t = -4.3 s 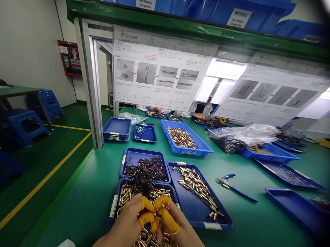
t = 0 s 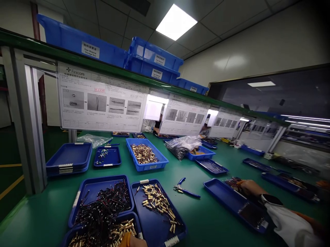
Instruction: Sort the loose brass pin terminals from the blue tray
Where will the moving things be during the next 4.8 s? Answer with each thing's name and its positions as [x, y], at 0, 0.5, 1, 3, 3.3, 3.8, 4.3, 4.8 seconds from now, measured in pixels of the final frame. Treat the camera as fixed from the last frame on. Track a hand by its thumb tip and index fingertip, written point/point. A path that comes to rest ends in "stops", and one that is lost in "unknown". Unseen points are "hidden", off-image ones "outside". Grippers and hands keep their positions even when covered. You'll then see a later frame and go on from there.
brass pin terminal: hidden hidden outside hidden hidden [136, 243] stops

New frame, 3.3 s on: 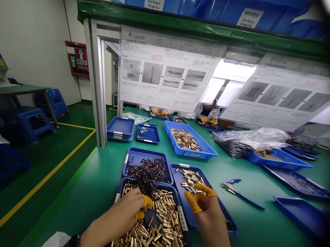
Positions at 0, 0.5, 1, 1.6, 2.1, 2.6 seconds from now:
left hand: [135, 209]/[149, 215] [129, 216]/[145, 215] [151, 206]/[152, 207] [150, 208]/[151, 212] [141, 220]/[153, 218] [152, 199]/[153, 196]
right hand: [183, 192]/[189, 188] [152, 223]/[149, 223] [155, 212]/[155, 215] [152, 215]/[158, 222] [164, 203]/[164, 211] [159, 211]/[153, 210]

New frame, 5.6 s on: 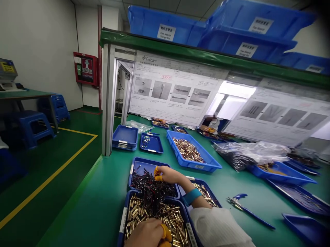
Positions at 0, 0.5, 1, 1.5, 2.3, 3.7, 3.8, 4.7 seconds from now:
brass pin terminal: hidden hidden [168, 222] [171, 231] [170, 226] [167, 231] [167, 232] [165, 228]
right hand: [155, 178]/[155, 177] [156, 183]/[157, 189] [171, 220]/[173, 219] [173, 233]/[175, 241] [175, 232]/[175, 242] [174, 238]/outside [174, 239]/outside [177, 231]/[174, 230]

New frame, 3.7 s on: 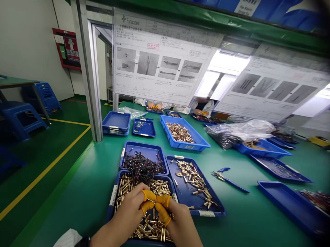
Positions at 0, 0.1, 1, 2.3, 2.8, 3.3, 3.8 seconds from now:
brass pin terminal: hidden hidden hidden hidden [152, 198] [156, 202] [159, 203]
left hand: [146, 200]/[155, 203] [144, 202]/[155, 205] [144, 201]/[152, 201] [151, 219]/[155, 213] [143, 205]/[152, 204] [151, 202]/[156, 203] [153, 206]/[155, 207]
right hand: [158, 206]/[160, 215] [158, 207]/[160, 214] [160, 200]/[158, 200] [159, 177]/[160, 182] [156, 200]/[157, 199] [154, 205]/[154, 206] [159, 207]/[160, 205]

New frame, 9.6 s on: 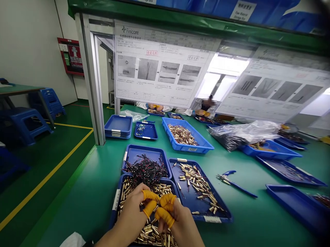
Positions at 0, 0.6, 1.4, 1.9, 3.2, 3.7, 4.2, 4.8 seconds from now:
brass pin terminal: hidden hidden hidden hidden hidden [157, 209] [158, 205] [155, 197]
left hand: [152, 200]/[157, 204] [154, 200]/[156, 199] [154, 193]/[153, 193] [157, 207]/[155, 211] [147, 229]/[163, 227] [151, 212]/[158, 212] [155, 203]/[157, 205] [153, 193]/[151, 186]
right hand: [159, 209]/[160, 210] [159, 204]/[160, 207] [158, 207]/[157, 215] [153, 212]/[159, 214] [169, 194]/[163, 192] [164, 196]/[164, 195] [157, 210]/[159, 215] [160, 203]/[158, 201]

